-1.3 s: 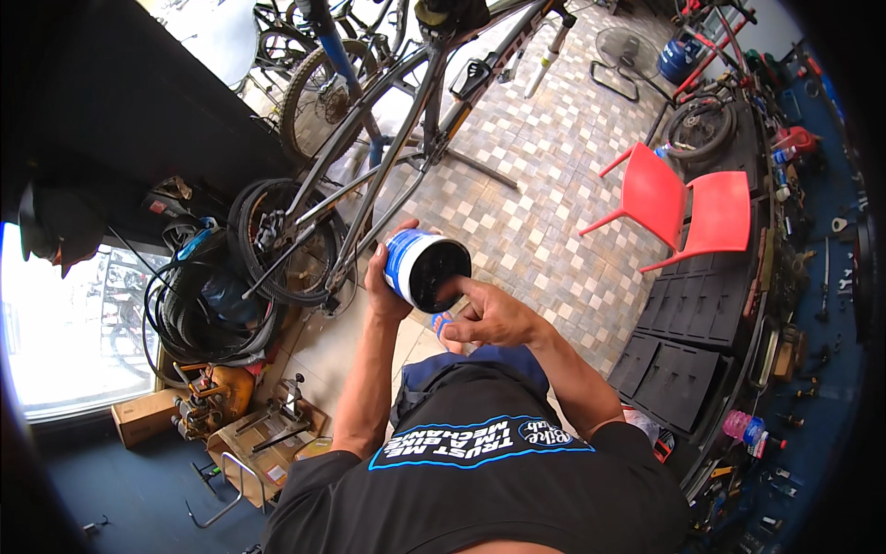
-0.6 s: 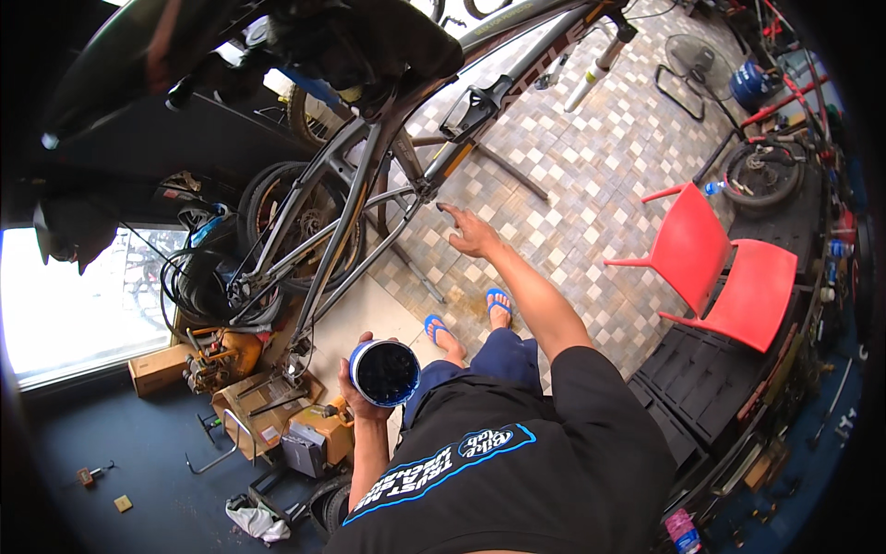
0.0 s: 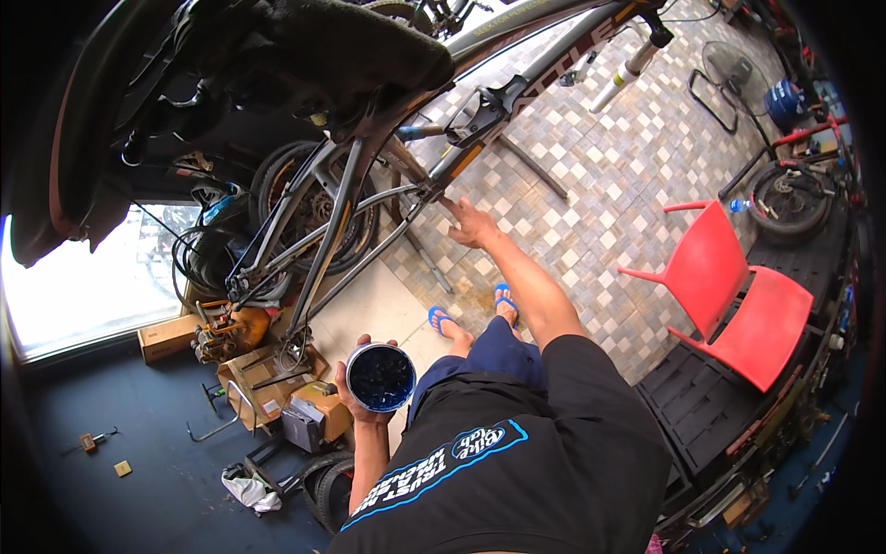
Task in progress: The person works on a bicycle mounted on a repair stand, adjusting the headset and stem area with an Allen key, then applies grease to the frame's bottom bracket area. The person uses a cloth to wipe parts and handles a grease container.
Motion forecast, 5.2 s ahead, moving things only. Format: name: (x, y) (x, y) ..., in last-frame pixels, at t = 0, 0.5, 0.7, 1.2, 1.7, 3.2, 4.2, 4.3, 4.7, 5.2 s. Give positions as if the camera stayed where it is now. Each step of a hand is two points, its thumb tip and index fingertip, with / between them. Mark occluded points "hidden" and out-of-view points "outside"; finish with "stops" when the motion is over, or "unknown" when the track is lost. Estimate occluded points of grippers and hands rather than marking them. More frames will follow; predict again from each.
blue and white grease tub: (381, 377) (381, 374) (376, 368) (378, 367) (380, 367) (288, 377) (233, 401) (231, 398) (224, 372) (202, 345)
left hand: (335, 362)/(366, 335) (335, 358)/(366, 332) (332, 353)/(363, 325) (333, 351)/(365, 325) (335, 351)/(366, 324) (243, 377)/(263, 336) (209, 406)/(215, 364) (207, 403)/(213, 360) (201, 381)/(201, 344) (191, 349)/(196, 325)
right hand: (451, 230)/(441, 198) (446, 234)/(441, 198) (433, 226)/(433, 194) (449, 207)/(442, 201) (441, 227)/(438, 194) (331, 410)/(288, 386) (261, 449)/(259, 418) (250, 439)/(254, 416) (148, 322)/(142, 290) (339, 193)/(333, 202)

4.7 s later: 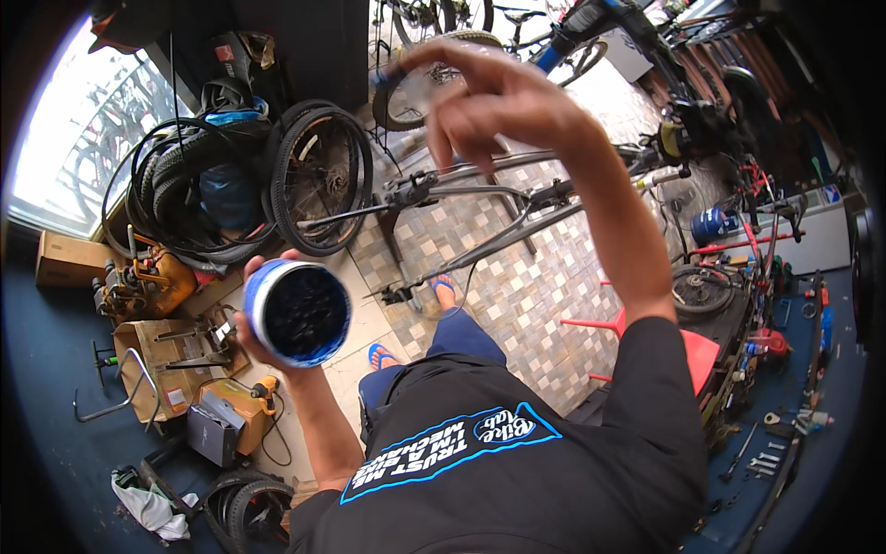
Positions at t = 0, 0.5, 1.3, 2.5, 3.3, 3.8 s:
blue and white grease tub: (298, 313) (300, 249) (328, 200) (326, 215) stops
left hand: (233, 319)/(258, 254) (292, 244)/(265, 218) (321, 197)/(298, 175) (317, 213)/(294, 188) (326, 202)/(291, 187) (314, 212)/(296, 183)
right hand: (443, 128)/(385, 80) (462, 171)/(443, 175) (538, 193)/(531, 206) (532, 191)/(532, 200) (547, 194)/(531, 202) (549, 194)/(534, 207)

